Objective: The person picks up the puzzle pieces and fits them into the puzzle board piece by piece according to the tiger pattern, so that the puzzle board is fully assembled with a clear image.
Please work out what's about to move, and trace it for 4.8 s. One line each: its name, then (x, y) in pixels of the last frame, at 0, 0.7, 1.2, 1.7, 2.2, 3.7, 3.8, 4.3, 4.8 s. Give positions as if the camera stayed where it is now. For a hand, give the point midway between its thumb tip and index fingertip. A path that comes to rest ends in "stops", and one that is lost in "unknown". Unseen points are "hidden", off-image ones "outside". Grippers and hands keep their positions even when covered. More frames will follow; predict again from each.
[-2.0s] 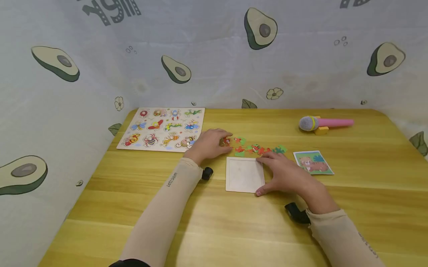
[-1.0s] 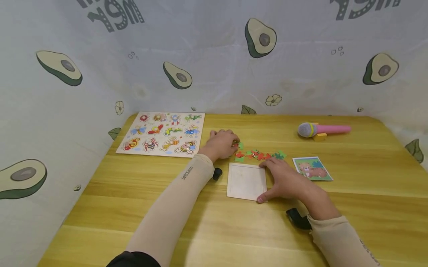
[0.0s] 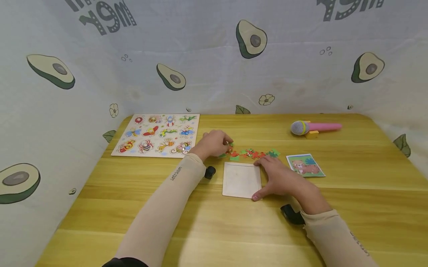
green puzzle piece with orange tiger ear: (229, 147) (231, 150) (232, 169) stops
left hand: (240, 145) (238, 149) (239, 169) (240, 171) (244, 172) (242, 173) (242, 172) (239, 172) (236, 179)
right hand: (261, 182) (261, 182) (261, 181) (261, 181) (261, 181) (261, 181) (261, 180) (260, 180) (261, 172)

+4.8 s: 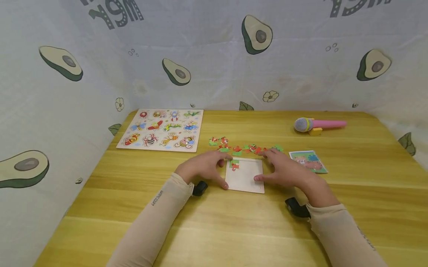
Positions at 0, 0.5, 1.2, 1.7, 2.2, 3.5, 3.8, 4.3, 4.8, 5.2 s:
light green puzzle piece: (253, 146) (253, 146) (252, 146) (247, 140) (253, 139) (246, 164) stops
right hand: (263, 168) (256, 147) (255, 151) (251, 142) (258, 140) (251, 168) stops

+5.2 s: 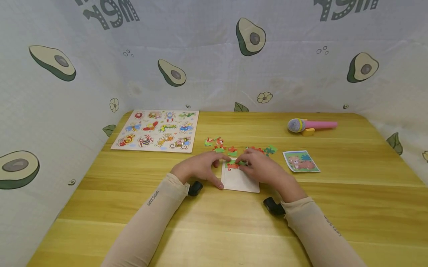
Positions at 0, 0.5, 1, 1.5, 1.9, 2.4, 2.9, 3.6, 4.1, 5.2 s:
green and teal foliage puzzle piece: (270, 151) (270, 151) (270, 151) (270, 151) (270, 151) (270, 152) (270, 152) (273, 151) (262, 155) (251, 164)
right hand: (246, 168) (248, 169) (250, 169) (253, 164) (275, 152) (283, 153) (281, 154) (284, 150) (271, 155) (260, 165)

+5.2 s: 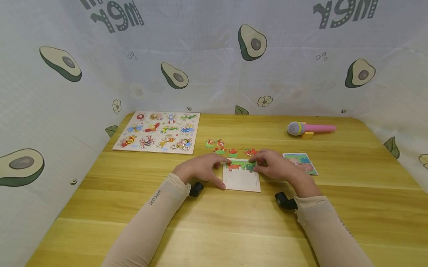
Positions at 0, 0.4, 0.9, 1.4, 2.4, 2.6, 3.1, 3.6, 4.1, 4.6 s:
left hand: (237, 176) (237, 176) (237, 176) (237, 176) (237, 175) (237, 176) (237, 175) (234, 157) (228, 139) (227, 142)

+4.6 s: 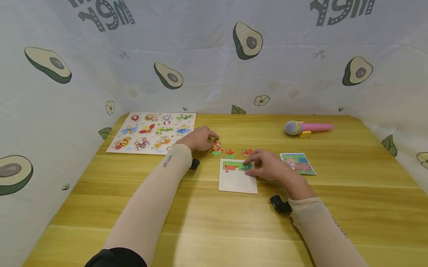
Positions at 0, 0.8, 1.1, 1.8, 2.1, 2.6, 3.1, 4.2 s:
tiger face puzzle piece: (217, 144) (218, 143) (219, 147) (228, 172) stops
left hand: (224, 143) (223, 143) (226, 148) (234, 174) (235, 176) stops

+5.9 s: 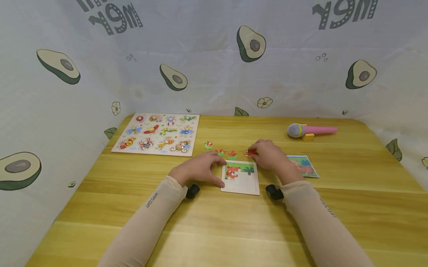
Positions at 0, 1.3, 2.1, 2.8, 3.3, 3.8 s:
orange tiger body puzzle piece: (251, 154) (248, 166) (241, 175) stops
right hand: (258, 154) (258, 165) (252, 176) (247, 177) stops

